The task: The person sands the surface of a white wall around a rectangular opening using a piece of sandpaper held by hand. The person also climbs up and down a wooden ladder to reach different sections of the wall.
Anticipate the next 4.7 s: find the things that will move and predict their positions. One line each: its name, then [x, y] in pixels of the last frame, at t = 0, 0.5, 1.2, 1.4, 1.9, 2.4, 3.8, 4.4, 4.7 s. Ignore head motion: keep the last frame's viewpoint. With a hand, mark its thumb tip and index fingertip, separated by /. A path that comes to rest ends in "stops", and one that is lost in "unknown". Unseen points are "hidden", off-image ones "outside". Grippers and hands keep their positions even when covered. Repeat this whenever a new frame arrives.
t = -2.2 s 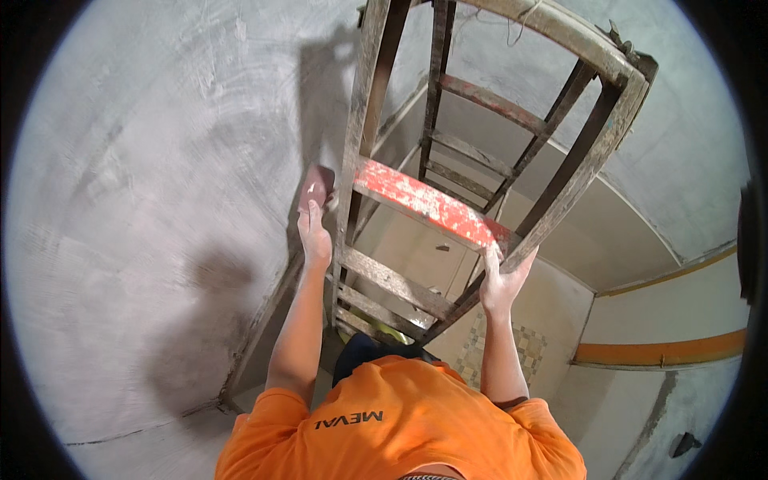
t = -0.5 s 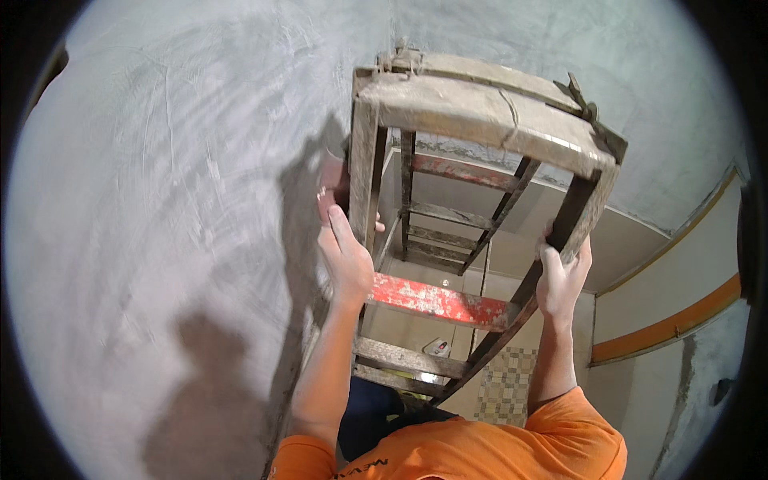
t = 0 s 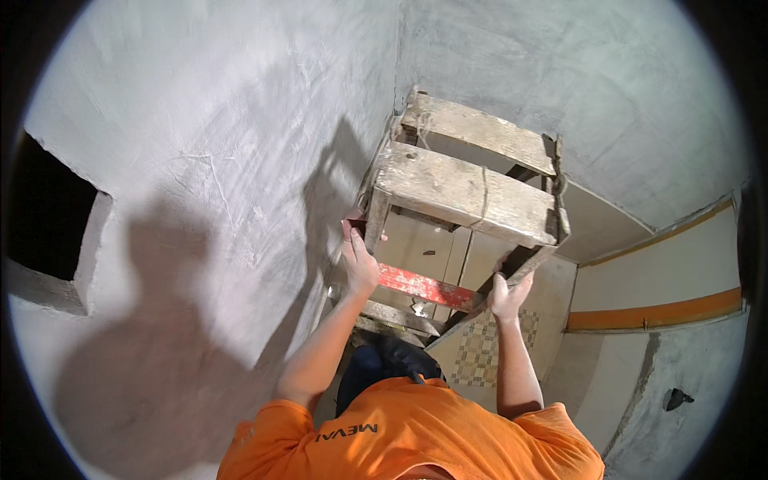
folded piece of sandpaper: [354, 228] [352, 227] [299, 175] [297, 125] hidden hidden hidden hidden hidden
left hand: [357, 230]/[357, 219] [349, 226]/[363, 220] [313, 203]/[319, 196] [302, 173]/[293, 152] unknown
right hand: [499, 272]/[513, 251] [497, 276]/[506, 255] [501, 254]/[473, 193] [327, 147]/[296, 32] unknown

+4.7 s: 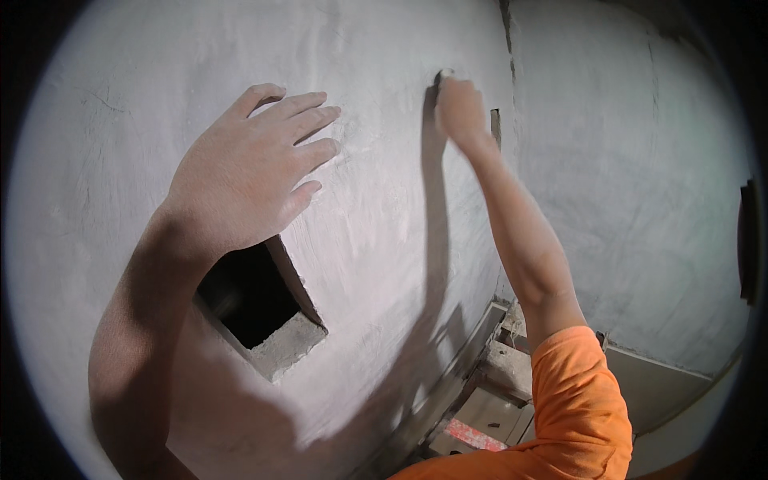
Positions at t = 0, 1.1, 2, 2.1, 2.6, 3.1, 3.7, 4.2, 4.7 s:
folded piece of sandpaper: [446, 78] [398, 66] [364, 91] [339, 115] [390, 62] [405, 44] [319, 73] [351, 32] [421, 13]
left hand: [308, 182]/[327, 148] [272, 214]/[297, 131] [275, 179]/[282, 140] [282, 173]/[288, 136] [277, 161]/[291, 118] [278, 140]/[298, 74] [240, 91]/[266, 33] [274, 69]/[299, 24] [282, 59]/[313, 5]
right hand: [437, 97]/[441, 80] [399, 94]/[394, 73] [370, 121]/[354, 91] [349, 137]/[350, 115] [385, 87]/[387, 82] [403, 67]/[406, 64] [329, 96]/[339, 62] [366, 41]/[369, 42] [400, 40]/[400, 43]

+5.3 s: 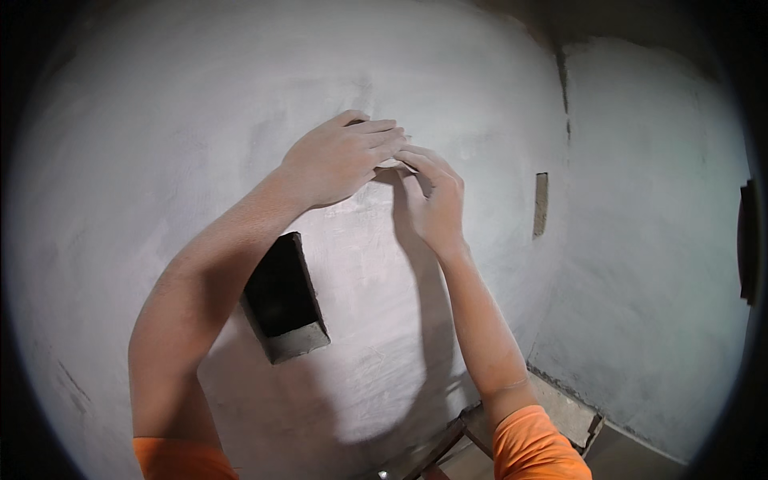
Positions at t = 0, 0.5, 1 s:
folded piece of sandpaper: [391, 156] [398, 162] [389, 100]
left hand: [379, 166]/[402, 138] [370, 173]/[409, 146] [369, 103]/[388, 89]

